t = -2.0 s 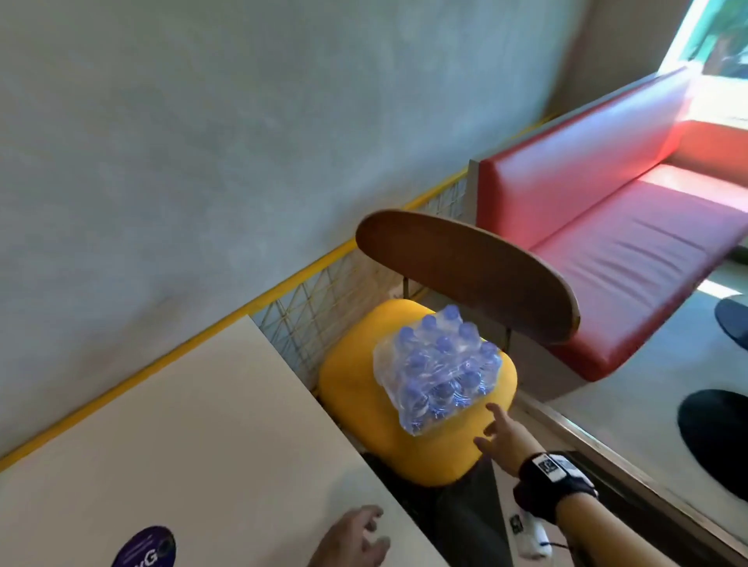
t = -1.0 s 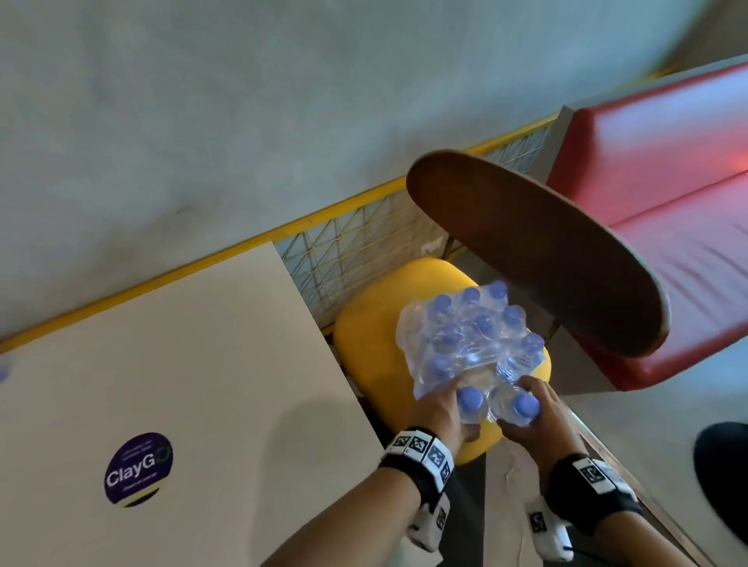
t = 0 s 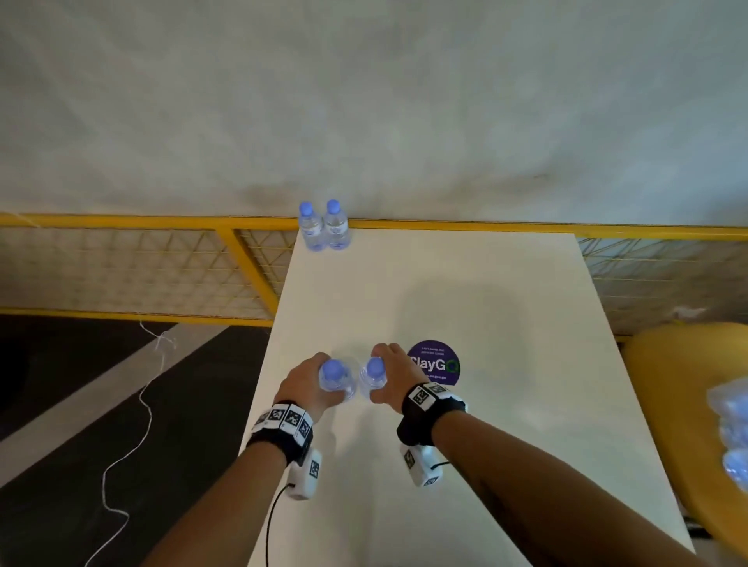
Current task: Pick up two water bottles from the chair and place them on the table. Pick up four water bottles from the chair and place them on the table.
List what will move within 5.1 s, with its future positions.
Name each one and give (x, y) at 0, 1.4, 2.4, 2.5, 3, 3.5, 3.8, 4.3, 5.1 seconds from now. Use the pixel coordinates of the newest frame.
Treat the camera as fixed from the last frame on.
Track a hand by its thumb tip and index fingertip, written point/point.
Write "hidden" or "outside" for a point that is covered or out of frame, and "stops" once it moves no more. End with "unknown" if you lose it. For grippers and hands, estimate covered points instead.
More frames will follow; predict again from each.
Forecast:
small water bottle with blue cap: outside outside outside outside (475, 439) (326, 418) (332, 402) (328, 401) hidden
small water bottle with blue cap: outside outside outside outside (590, 469) (380, 419) (366, 407) (363, 405) hidden
left hand: (351, 393)/(335, 375) outside outside outside (513, 475)/(492, 444) (348, 444)/(330, 420) (350, 426)/(337, 407) (347, 424)/(331, 403) (739, 526)/(719, 507)
right hand: (372, 397)/(376, 363) outside outside outside (592, 506)/(581, 465) (371, 444)/(379, 428) (361, 424)/(368, 420) (353, 430)/(374, 391) outside

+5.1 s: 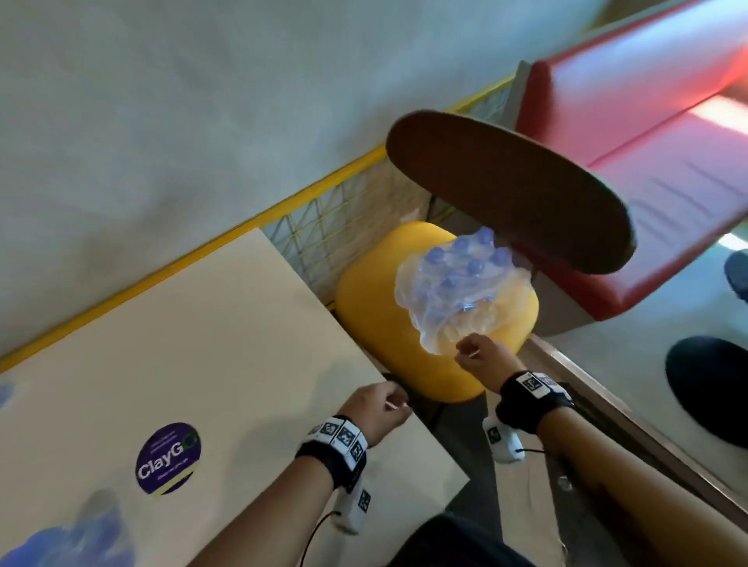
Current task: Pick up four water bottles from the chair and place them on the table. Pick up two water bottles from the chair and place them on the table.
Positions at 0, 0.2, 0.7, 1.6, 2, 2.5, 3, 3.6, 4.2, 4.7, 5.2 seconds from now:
small water bottle with blue cap: (442, 292) (442, 292) (444, 289) (315, 402) (138, 483) (133, 488) (135, 493) hidden hidden hidden hidden
small water bottle with blue cap: (472, 275) (472, 275) (475, 275) (388, 395) (168, 531) outside stops
small water bottle with blue cap: (434, 262) (434, 262) (434, 262) (434, 262) (434, 262) (434, 262) (434, 262) (434, 262) (434, 262) (434, 262) (458, 280)
small water bottle with blue cap: (499, 262) (499, 262) (499, 262) (499, 262) (499, 262) (499, 262) (499, 262) (499, 262) (499, 262) (499, 262) (493, 284)
left hand: (412, 410)/(406, 400) (478, 369)/(454, 336) (468, 308)/(458, 310) (328, 420)/(302, 405) (112, 527)/(89, 521) (92, 543)/(77, 517) (75, 556)/(88, 519) (84, 510)/(106, 472) (483, 388)/(467, 367) (476, 293)/(454, 310) (463, 308)/(451, 303)
right hand: (459, 360)/(461, 355) (476, 325)/(485, 309) (466, 301)/(478, 297) (388, 423)/(392, 382) (185, 557)/(179, 503) outside/(116, 533) outside/(122, 533) (180, 547)/(179, 508) (486, 337)/(498, 321) (476, 290)/(485, 298) (476, 307)/(483, 295)

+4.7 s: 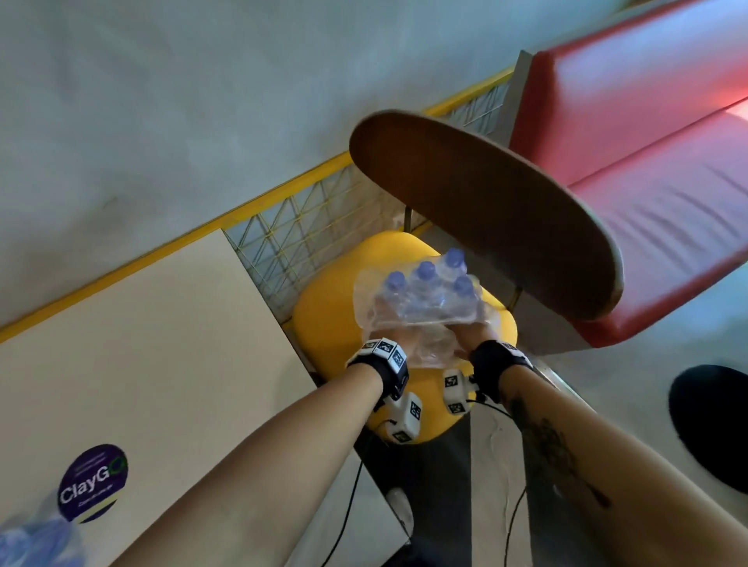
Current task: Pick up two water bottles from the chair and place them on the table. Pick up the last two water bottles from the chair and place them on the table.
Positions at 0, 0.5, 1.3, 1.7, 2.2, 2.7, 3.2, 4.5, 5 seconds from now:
small water bottle with blue cap: (395, 289) (417, 308) (129, 481) outside (21, 534) (7, 540) outside stops
small water bottle with blue cap: (464, 293) (448, 321) (264, 482) outside outside outside hidden hidden hidden
small water bottle with blue cap: (425, 279) (425, 279) (425, 279) hidden hidden hidden hidden hidden (418, 301)
left hand: (430, 328)/(409, 342) (420, 339)/(411, 331) (145, 508)/(139, 465) (14, 556)/outside (26, 561)/(9, 539) outside/(18, 520) (79, 521)/(114, 477) unknown
right hand: (438, 318)/(451, 325) (433, 340)/(443, 326) (278, 510)/(278, 457) outside/(79, 544) outside/(55, 556) outside/(53, 540) (193, 513)/(205, 496) unknown

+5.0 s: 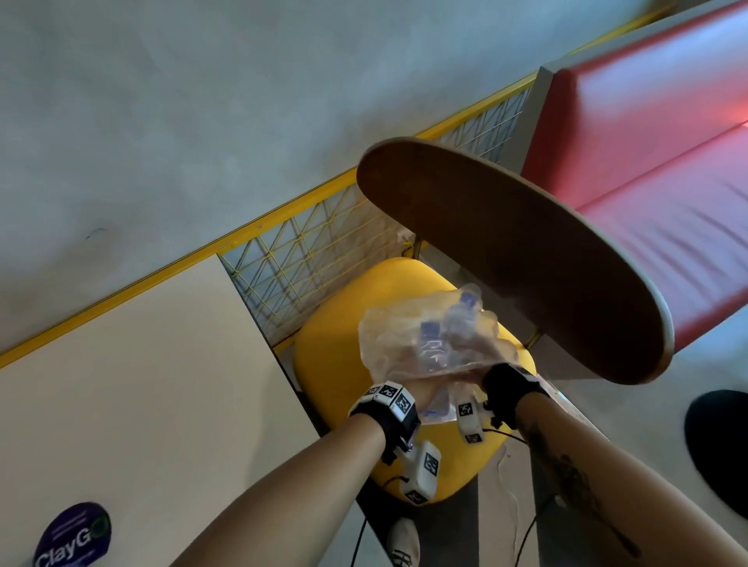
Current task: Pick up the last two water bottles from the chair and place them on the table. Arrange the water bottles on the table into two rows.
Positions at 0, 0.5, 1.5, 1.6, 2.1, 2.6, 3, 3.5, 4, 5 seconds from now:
small water bottle with blue cap: (432, 357) (378, 474) outside outside outside outside outside stops
small water bottle with blue cap: (463, 318) (474, 440) outside outside outside outside outside stops
left hand: (472, 373)/(453, 388) (398, 476)/(388, 462) outside outside outside outside outside outside outside outside
right hand: (458, 348)/(454, 348) (465, 429)/(475, 450) outside outside outside outside outside outside outside outside

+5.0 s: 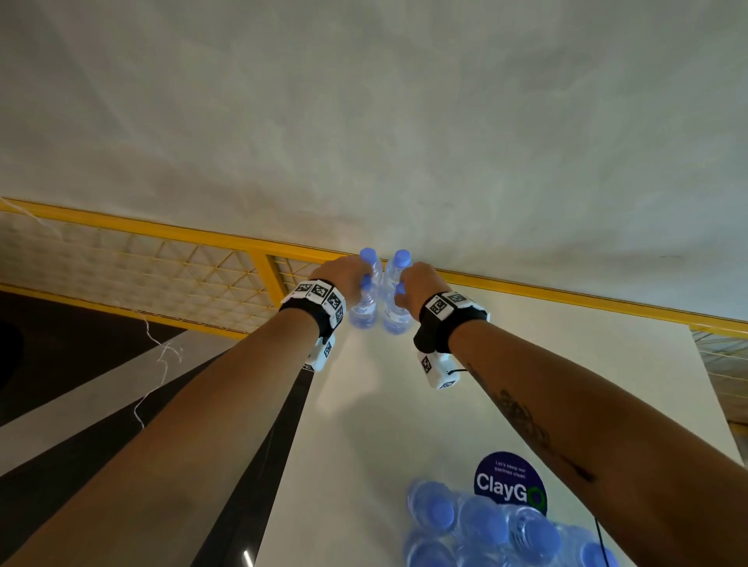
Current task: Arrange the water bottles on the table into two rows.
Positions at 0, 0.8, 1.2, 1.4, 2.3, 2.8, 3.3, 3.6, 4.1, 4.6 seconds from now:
small water bottle with blue cap: (431, 505) (431, 505) (431, 505) (438, 511) (451, 289) (432, 274) stops
small water bottle with blue cap: (428, 553) (428, 553) (428, 553) outside (446, 350) (432, 318) (421, 317) stops
small water bottle with blue cap: (482, 521) (482, 521) (482, 521) (482, 521) (482, 521) (482, 521) (482, 521) (482, 521) (482, 521) (495, 531)
small water bottle with blue cap: (479, 559) (479, 559) (479, 559) (479, 559) (479, 559) (479, 559) (479, 559) (479, 559) (479, 559) outside
left hand: (361, 278)/(358, 286) (364, 304)/(364, 275) (446, 532)/(447, 499) (440, 532)/(436, 518) (453, 287)/(450, 283) (429, 271)/(430, 272) (425, 275)/(429, 278) (433, 275)/(431, 259) (507, 498)/(500, 471) (493, 531)/(487, 508)
right hand: (398, 308)/(405, 295) (395, 329)/(409, 317) outside/(440, 558) outside (454, 337)/(465, 336) (440, 302)/(446, 301) (422, 299)/(430, 292) (432, 333)/(451, 323) outside/(486, 515) outside

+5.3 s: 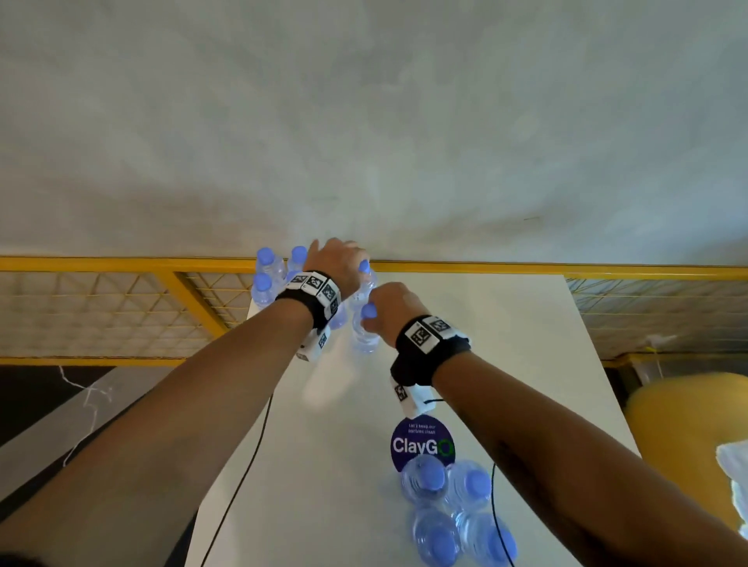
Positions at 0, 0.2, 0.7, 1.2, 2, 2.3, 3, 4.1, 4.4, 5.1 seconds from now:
small water bottle with blue cap: (366, 327) (360, 313) (356, 309) (360, 304) stops
small water bottle with blue cap: (424, 479) (424, 479) (424, 479) (424, 479) (435, 477) (428, 423) (398, 274) (390, 269) stops
small water bottle with blue cap: (436, 537) (436, 537) (436, 537) (436, 537) (419, 529) (417, 496) (395, 315) (388, 307) stops
small water bottle with blue cap: (490, 540) (490, 540) (490, 540) (490, 540) (490, 540) (490, 540) (490, 540) (490, 540) (490, 540) (473, 543)
left hand: (366, 275)/(358, 274) (358, 271)/(355, 273) (352, 269)/(355, 272) (355, 267)/(364, 237) (427, 486)/(431, 471) (432, 418)/(424, 405) (388, 268)/(395, 269) (385, 265)/(390, 244) (418, 317)/(421, 302) (472, 492)/(471, 479)
right hand: (368, 322)/(377, 319) (364, 302)/(370, 302) (358, 288)/(358, 284) (352, 318)/(373, 298) outside/(441, 555) (423, 499)/(428, 482) (399, 299)/(403, 297) (391, 309)/(403, 295) (434, 396)/(438, 374) (503, 566)/(481, 547)

